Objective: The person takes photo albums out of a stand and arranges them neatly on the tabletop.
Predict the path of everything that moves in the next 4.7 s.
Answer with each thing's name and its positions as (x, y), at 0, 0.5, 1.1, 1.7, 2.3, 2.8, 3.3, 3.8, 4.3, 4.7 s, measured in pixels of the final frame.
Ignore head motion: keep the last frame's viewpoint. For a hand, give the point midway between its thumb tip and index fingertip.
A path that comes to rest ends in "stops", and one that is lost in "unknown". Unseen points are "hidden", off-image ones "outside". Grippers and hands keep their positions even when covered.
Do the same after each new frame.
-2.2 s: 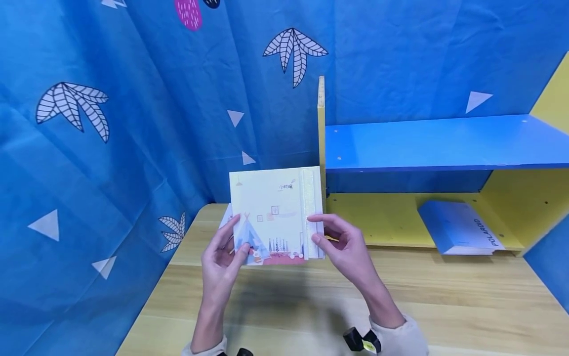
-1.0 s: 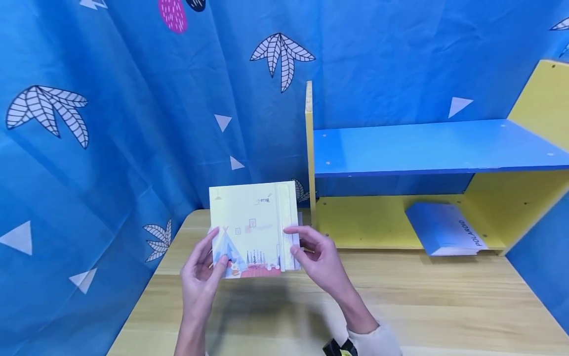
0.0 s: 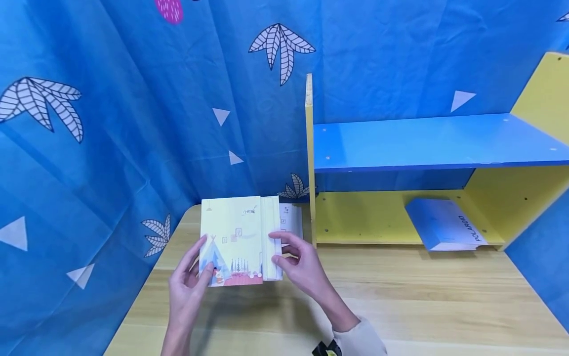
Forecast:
stack of cream albums with tent illustration: (241, 240) (236, 250) (232, 261) (228, 273) (220, 283) (215, 286) (215, 288) (216, 286) (217, 288) (215, 291)
left hand: (204, 250) (200, 258) (197, 267) (192, 280) (185, 286) (181, 292) (184, 293) (185, 292) (184, 291) (185, 280)
right hand: (268, 248) (259, 258) (252, 267) (246, 283) (240, 293) (235, 297) (235, 298) (237, 296) (240, 296) (242, 294)

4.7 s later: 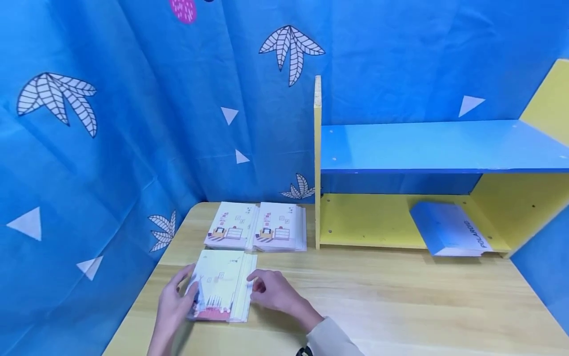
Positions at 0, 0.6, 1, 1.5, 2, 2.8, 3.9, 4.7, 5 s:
left hand: (190, 276) (216, 262) (232, 254) (255, 241) (279, 236) (332, 239) (386, 244) (413, 242) (423, 242)
right hand: (246, 292) (264, 273) (283, 266) (312, 253) (341, 246) (389, 237) (454, 250) (480, 248) (486, 248)

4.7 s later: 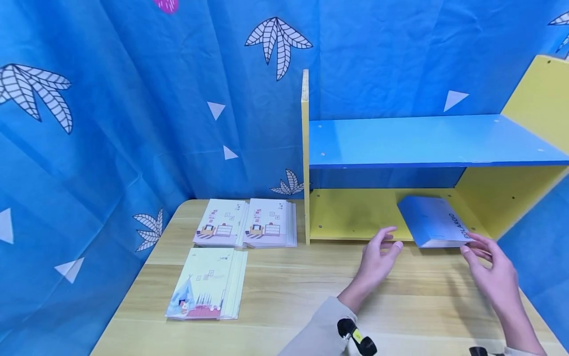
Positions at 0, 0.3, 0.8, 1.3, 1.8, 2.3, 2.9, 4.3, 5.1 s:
stack of blue Polaroid albums: (437, 222) (437, 222) (437, 222) (439, 221) (438, 221) (438, 223) (449, 229) (452, 239) (455, 240)
left hand: (400, 236) (410, 236) (420, 236) (424, 230) (425, 227) (425, 230) (431, 236) (425, 246) (422, 246)
right hand: (464, 240) (469, 240) (468, 237) (464, 234) (459, 235) (458, 238) (469, 242) (473, 250) (475, 255)

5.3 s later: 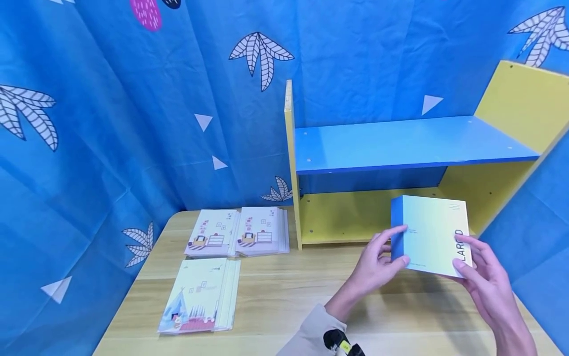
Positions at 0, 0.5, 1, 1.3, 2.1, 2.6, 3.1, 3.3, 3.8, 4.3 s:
stack of blue Polaroid albums: (431, 235) (430, 236) (417, 229) (401, 225) (375, 215) (360, 212) (341, 215) (337, 215) (321, 218) (309, 223)
left hand: (406, 243) (402, 246) (388, 242) (373, 238) (345, 231) (331, 228) (313, 227) (307, 227) (292, 231) (280, 235)
right hand: (456, 249) (456, 252) (444, 245) (429, 238) (401, 230) (384, 225) (365, 229) (361, 229) (345, 230) (331, 235)

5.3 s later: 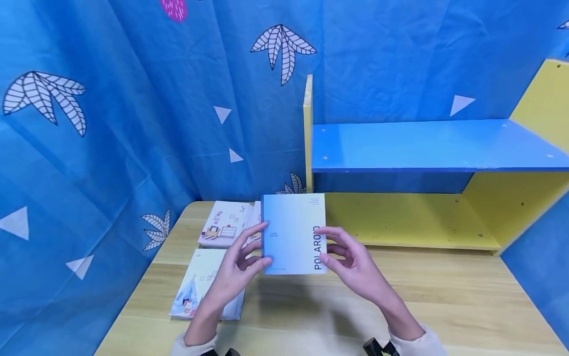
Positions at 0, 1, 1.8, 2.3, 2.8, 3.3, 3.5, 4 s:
stack of blue Polaroid albums: (293, 234) (279, 254) (272, 267) (270, 273) (269, 277) (268, 280) stops
left hand: (264, 242) (251, 260) (247, 271) (245, 275) (245, 279) (246, 281) stops
right hand: (314, 246) (295, 265) (285, 276) (285, 280) (283, 284) stops

